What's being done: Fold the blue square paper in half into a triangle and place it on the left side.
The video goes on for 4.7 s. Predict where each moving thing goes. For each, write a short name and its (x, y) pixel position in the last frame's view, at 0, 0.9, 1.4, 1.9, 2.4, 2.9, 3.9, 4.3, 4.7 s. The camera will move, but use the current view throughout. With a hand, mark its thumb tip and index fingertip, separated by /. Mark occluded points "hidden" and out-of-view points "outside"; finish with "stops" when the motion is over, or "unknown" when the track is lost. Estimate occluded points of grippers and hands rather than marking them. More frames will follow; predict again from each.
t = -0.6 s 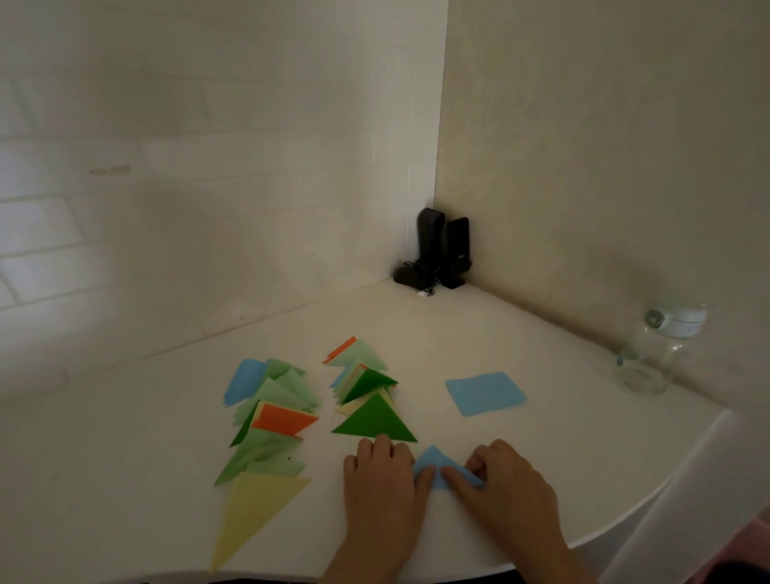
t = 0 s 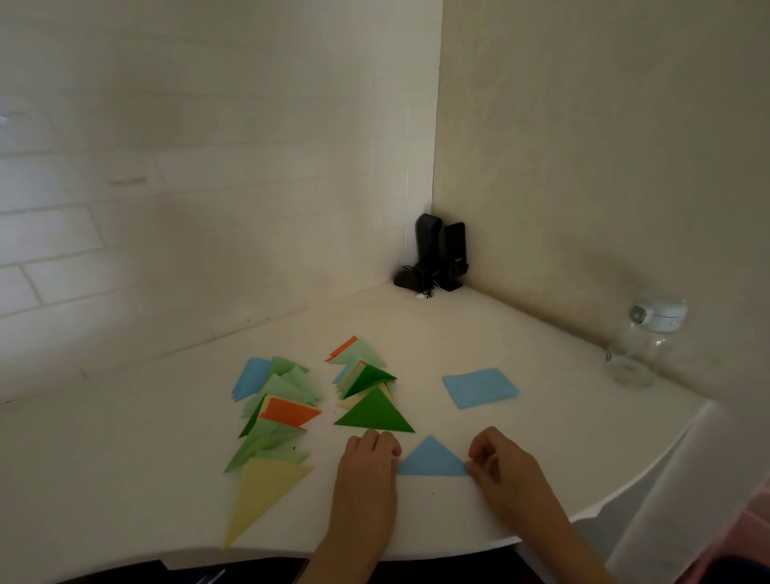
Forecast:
blue paper triangle: (432, 460) (381, 430) (378, 415) (365, 418) stops
blue square paper: (479, 388) (479, 388) (475, 384) (471, 403) (476, 402) (469, 415) (457, 411) (448, 439) (447, 439)
left hand: (390, 483)/(400, 466) (368, 427)/(375, 406) (366, 422)/(366, 398) (421, 441)/(432, 428) (462, 444)/(459, 427) (456, 444)/(458, 432) (442, 416)/(435, 386) (436, 468)/(438, 462) (441, 462)/(435, 460)
right hand: (469, 467)/(476, 462) (465, 418)/(478, 386) (458, 395)/(466, 384) (456, 420)/(475, 399) (477, 414)/(500, 372) (459, 415)/(466, 377) (466, 404)/(479, 370) (451, 432)/(452, 392) (449, 479)/(451, 463)

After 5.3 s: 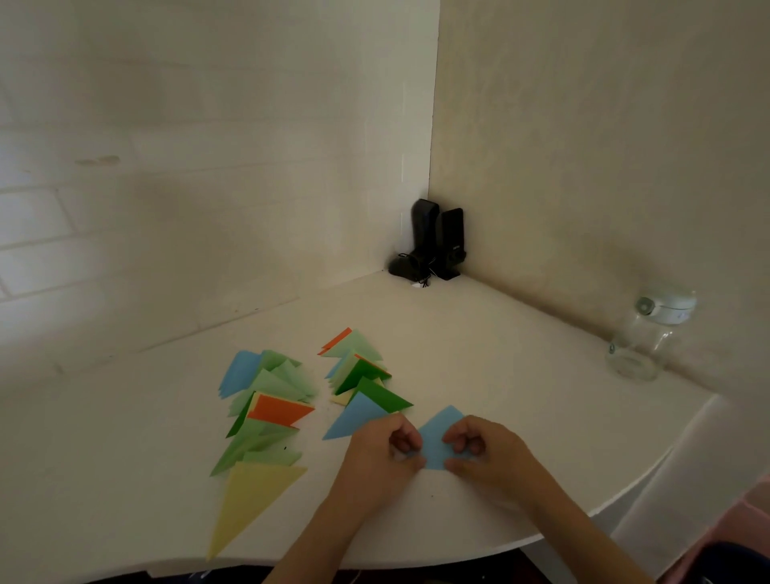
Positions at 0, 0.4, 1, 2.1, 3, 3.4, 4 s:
blue square paper: (442, 440) (438, 442) (469, 445) (469, 442) (455, 464) (427, 462) (412, 454)
left hand: (421, 458)/(418, 446) (394, 474)/(425, 446) (457, 462)/(457, 464) (452, 447)/(436, 435) (481, 500)/(441, 488) (424, 482)/(421, 476) (416, 462)/(395, 475)
right hand: (444, 465)/(446, 443) (428, 455)/(444, 463) (476, 464)/(475, 452) (472, 461)/(481, 431) (484, 470)/(466, 463) (448, 480)/(435, 462) (426, 459)/(445, 463)

